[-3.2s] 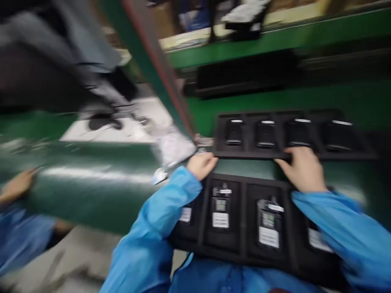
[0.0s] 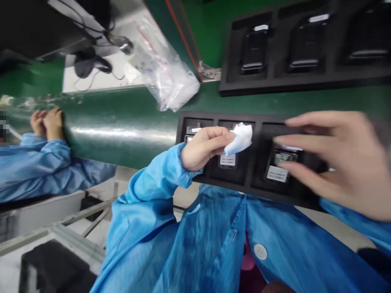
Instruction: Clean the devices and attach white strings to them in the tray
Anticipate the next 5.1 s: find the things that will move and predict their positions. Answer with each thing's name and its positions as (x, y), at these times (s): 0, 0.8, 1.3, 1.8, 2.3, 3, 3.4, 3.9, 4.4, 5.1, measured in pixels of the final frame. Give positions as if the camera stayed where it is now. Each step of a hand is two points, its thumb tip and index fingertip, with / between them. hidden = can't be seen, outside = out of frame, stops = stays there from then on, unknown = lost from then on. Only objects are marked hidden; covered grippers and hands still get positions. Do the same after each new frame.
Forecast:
small white and blue cleaning cloth: (239, 138) outside (360, 163) (363, 164) outside (328, 160) (292, 160) (290, 163) (294, 164) (290, 163)
bunch of white string loops: hidden (338, 187) (347, 181) (355, 183) (358, 184) (302, 190) (280, 171) stops
left hand: (241, 137)/(227, 148) (348, 193)/(351, 192) (343, 184)/(340, 182) (341, 185)/(331, 189) (347, 185)/(345, 182) (300, 196)/(310, 190) (280, 177)/(289, 171) (278, 177)/(280, 174) (278, 177)/(277, 177) (276, 177)/(275, 179)
right hand: (290, 162)/(284, 141) outside (359, 162)/(355, 159) (362, 163)/(356, 164) (385, 163)/(385, 160) (329, 166)/(321, 158) (289, 162)/(285, 158) (288, 160)/(284, 160) (286, 162)/(285, 163) (285, 160)/(284, 165)

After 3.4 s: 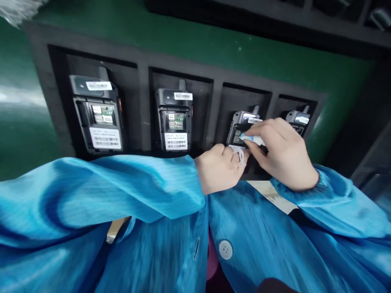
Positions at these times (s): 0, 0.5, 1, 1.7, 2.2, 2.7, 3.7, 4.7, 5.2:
small white and blue cleaning cloth: (252, 139) (250, 142) (254, 143) (250, 143) (250, 143) (278, 141) (192, 124) (198, 126) (176, 110)
bunch of white string loops: (239, 153) (242, 154) (242, 153) (241, 152) (243, 153) (243, 153) (176, 143) (180, 144) (109, 152)
left hand: (239, 160)/(247, 151) (237, 160)/(237, 155) (237, 160)/(234, 159) (236, 161)/(233, 161) (235, 160)/(232, 163) (236, 159)/(236, 157) (173, 147)/(178, 137) (178, 146)/(177, 143) (135, 160)/(123, 134)
right hand: (249, 142)/(246, 138) (248, 140)/(245, 141) (246, 142)/(245, 143) (245, 140)/(244, 145) (245, 138)/(244, 146) (262, 140)/(268, 139) (185, 121)/(184, 121) (193, 126)/(189, 125) (168, 117)/(159, 106)

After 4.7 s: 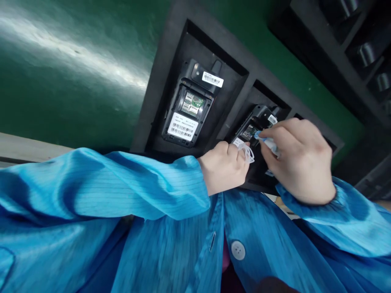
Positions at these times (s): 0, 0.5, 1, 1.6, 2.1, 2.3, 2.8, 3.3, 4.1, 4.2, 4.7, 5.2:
small white and blue cleaning cloth: (267, 142) (278, 130) (200, 108) (200, 108) (283, 141) (303, 148) (335, 161) (326, 161) stops
bunch of white string loops: (246, 151) (198, 144) (179, 123) (186, 125) (181, 123) (174, 126) (191, 119) outside (361, 180) (341, 169) (327, 151) (307, 157)
white string loop: hidden hidden hidden hidden hidden hidden hidden hidden (361, 180) (363, 186) (311, 163) (316, 166)
left hand: (244, 153)/(240, 149) (219, 158)/(229, 134) (193, 144)/(194, 119) (194, 140)/(194, 126) (194, 146)/(195, 121) (192, 145)/(194, 120) (215, 157)/(226, 135) outside/(368, 245) (388, 154)/(365, 178) (376, 149)/(346, 161) (337, 190)/(306, 174) (304, 187)/(304, 164)
right hand: (266, 142)/(261, 139) (265, 132)/(270, 123) (199, 106)/(203, 109) (200, 105)/(203, 109) unknown

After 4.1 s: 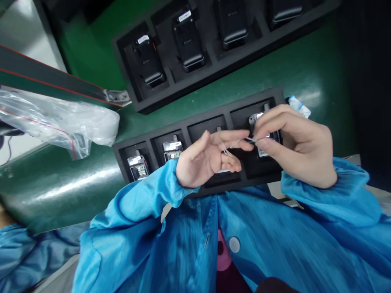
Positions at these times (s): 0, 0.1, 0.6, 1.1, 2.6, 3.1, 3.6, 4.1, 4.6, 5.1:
bunch of white string loops: (225, 150) (224, 145) (227, 129) (248, 132) (245, 128) (246, 136) (218, 129) (179, 147) (177, 156) (174, 159)
white string loop: (244, 142) (250, 145) (261, 131) (267, 129) (267, 132) (266, 131) (264, 133) (258, 135) stops
left hand: (205, 125)/(250, 136) (207, 123)/(246, 124) (253, 158)/(247, 152) (263, 164)/(259, 136) (262, 160)/(257, 129) (257, 163)/(257, 138) (240, 161)/(239, 148) (166, 140)/(180, 166) (158, 152)/(171, 175) (155, 154)/(169, 178)
right hand: (256, 143)/(259, 144) (268, 138)/(268, 138) (272, 129)/(273, 130) (279, 127)/(277, 130) (273, 144)/(273, 126) (273, 148)/(273, 131) (279, 147)/(276, 135) (280, 153)/(274, 142) (279, 150)/(275, 141) (279, 149)/(277, 140)

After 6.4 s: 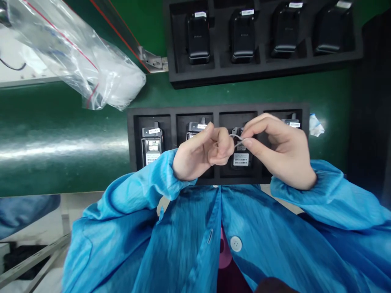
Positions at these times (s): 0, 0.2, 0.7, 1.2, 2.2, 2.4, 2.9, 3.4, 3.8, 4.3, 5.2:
bunch of white string loops: (220, 144) (216, 141) (206, 133) (225, 146) (229, 149) (229, 145) (229, 141) (223, 143) (203, 154) hidden hidden
white string loop: (236, 141) (238, 142) (242, 144) (244, 147) (242, 145) (242, 144) (243, 145) (242, 145) hidden hidden (208, 149)
left hand: (207, 114)/(218, 154) (203, 115)/(238, 132) (227, 154)/(227, 157) (231, 166)/(237, 150) (237, 172)/(239, 151) (241, 172)/(240, 147) (240, 166)/(237, 143) (239, 173)/(237, 156) (213, 182)/(210, 196) (156, 184)/(156, 205) (138, 138)/(169, 137)
right hand: (244, 140)/(247, 143) (252, 143)/(253, 141) (250, 144)/(251, 144) (252, 141)/(254, 142) (257, 160)/(247, 152) (257, 159)/(250, 149) (255, 156)/(250, 143) (255, 159)/(249, 151) (221, 155)/(215, 155) (182, 165)/(186, 164) (190, 149)/(195, 149)

